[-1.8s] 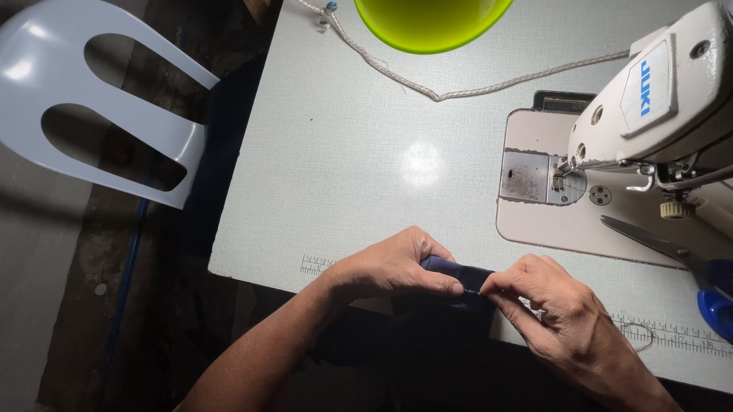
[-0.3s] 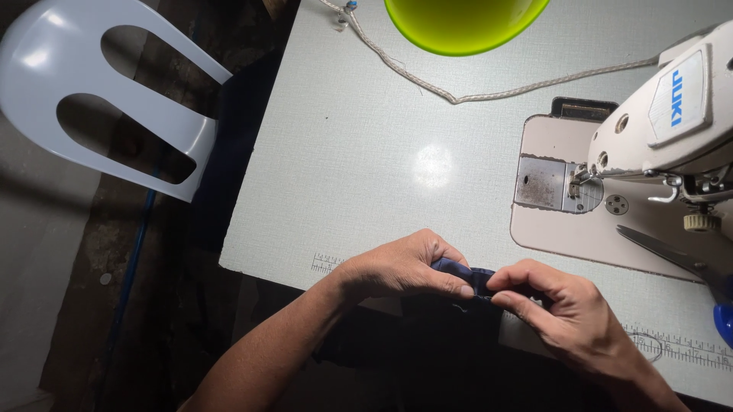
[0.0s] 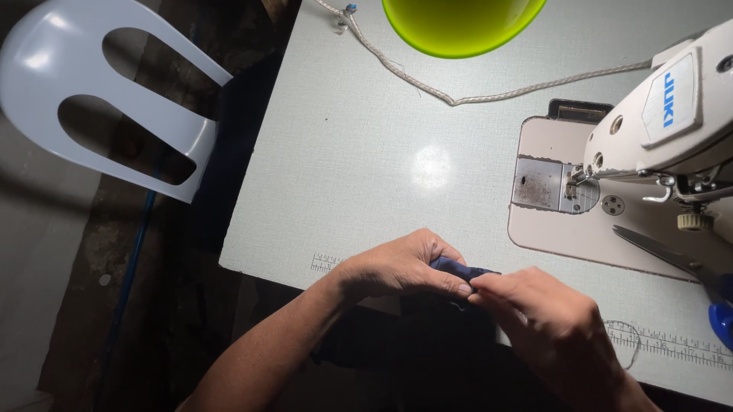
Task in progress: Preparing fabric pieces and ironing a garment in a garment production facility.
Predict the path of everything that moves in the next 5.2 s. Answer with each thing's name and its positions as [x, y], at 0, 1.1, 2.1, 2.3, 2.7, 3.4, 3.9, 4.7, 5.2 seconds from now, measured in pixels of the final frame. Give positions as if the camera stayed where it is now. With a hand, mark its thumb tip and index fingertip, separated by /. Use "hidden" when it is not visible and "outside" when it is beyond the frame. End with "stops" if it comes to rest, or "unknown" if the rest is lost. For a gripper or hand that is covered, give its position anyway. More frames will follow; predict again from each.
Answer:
dark navy fabric garment: [462, 274] [495, 294] [489, 284] [502, 290] [496, 289] [491, 285] [484, 287] [481, 280] [488, 288]
hand sewing needle with thread: hidden hidden hidden [532, 271] [504, 302] [499, 302] [496, 305] hidden hidden
left hand: [472, 291]/[450, 296] [480, 303]/[480, 302] [497, 301]/[466, 311] [496, 298]/[489, 308] [492, 300]/[486, 309] [491, 298]/[488, 308] [492, 300]/[473, 310] [495, 295]/[467, 307] [480, 299]/[463, 304]

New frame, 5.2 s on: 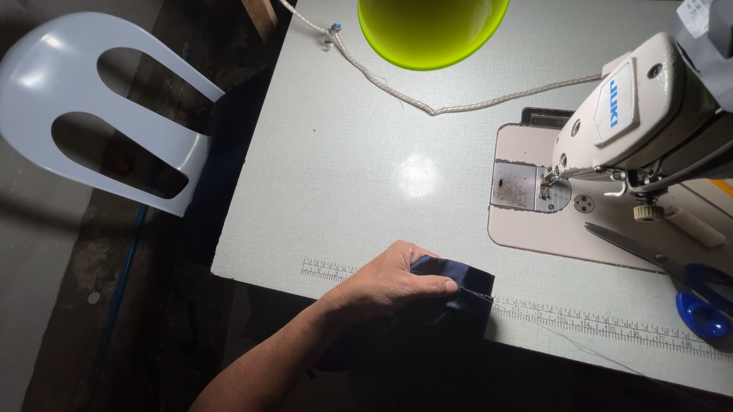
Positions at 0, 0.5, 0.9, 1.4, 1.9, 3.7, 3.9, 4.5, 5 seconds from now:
dark navy fabric garment: [467, 283] [471, 283] [472, 283] [462, 279] [459, 279] [475, 284] [483, 292] [472, 281] [473, 283]
hand sewing needle with thread: hidden hidden [501, 265] [469, 293] [467, 294] hidden hidden hidden [481, 298]
left hand: [460, 293]/[445, 299] [467, 291]/[448, 296] [463, 289]/[450, 298] [460, 290]/[452, 298] [458, 290]/[447, 298] [469, 297]/[454, 300] [480, 303]/[457, 310] [476, 295]/[458, 304] [470, 294]/[469, 302]

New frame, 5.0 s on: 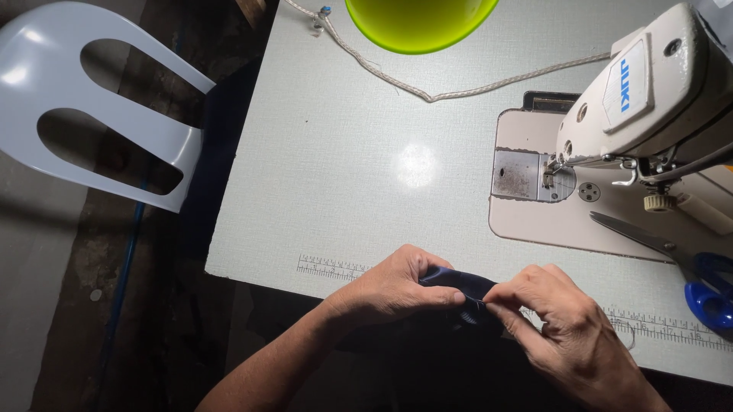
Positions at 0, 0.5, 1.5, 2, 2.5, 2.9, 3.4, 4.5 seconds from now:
dark navy fabric garment: [468, 286] [464, 286] [460, 283] [477, 294] [480, 293] [483, 307] [482, 282] [487, 289]
hand sewing needle with thread: [478, 301] [473, 301] [473, 301] hidden hidden hidden hidden [498, 307]
left hand: [466, 298]/[465, 306] [464, 299]/[459, 306] [464, 298]/[450, 308] [467, 297]/[453, 306] [475, 302]/[459, 304] [494, 327]/[475, 324] [493, 297]/[496, 302] [490, 303]/[503, 301]
right hand: [492, 313]/[484, 309] [486, 312]/[479, 309] [483, 303]/[482, 295] [560, 350]/[556, 334] [611, 370]/[598, 338] [506, 315]/[502, 312] [501, 283]/[499, 304] [514, 316]/[504, 313]

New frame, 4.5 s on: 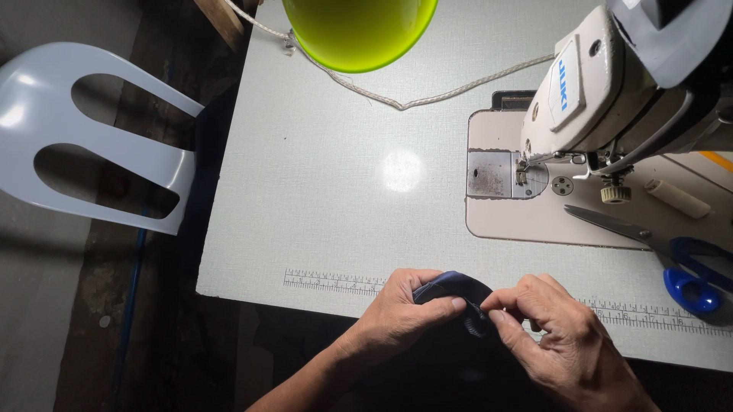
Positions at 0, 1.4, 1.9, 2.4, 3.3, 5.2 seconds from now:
dark navy fabric garment: [464, 290] [456, 288] [482, 293] stops
left hand: [466, 303]/[481, 301] [478, 303]/[461, 308] [475, 299]/[477, 302] [471, 289]/[471, 294] stops

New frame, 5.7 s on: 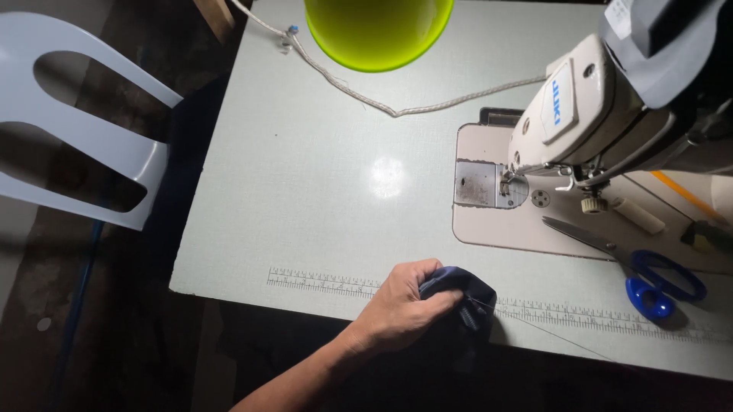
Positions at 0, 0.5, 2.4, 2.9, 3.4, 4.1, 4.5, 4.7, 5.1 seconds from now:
left hand: [459, 289]/[452, 294] [462, 285]/[459, 289] [465, 266]/[456, 287] [459, 260]/[451, 280] [467, 262]/[455, 283] [459, 287]/[451, 308] [457, 291]/[458, 305] stops

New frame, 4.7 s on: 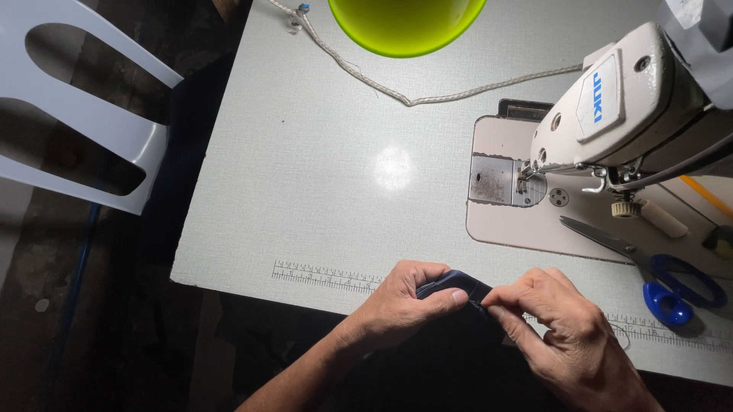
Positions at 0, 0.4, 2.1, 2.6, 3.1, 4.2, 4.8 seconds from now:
dark navy fabric garment: [472, 290] [469, 289] [487, 301] [485, 298] [488, 305] [472, 301] [464, 300]
left hand: [466, 294]/[460, 310] [465, 296]/[459, 310] [480, 301]/[472, 314] [476, 295]/[470, 308] [479, 299]/[460, 310] [473, 313]/[474, 316] [473, 317]/[468, 322]
right hand: [494, 311]/[485, 305] [488, 317]/[478, 307] [575, 356]/[561, 345] unknown

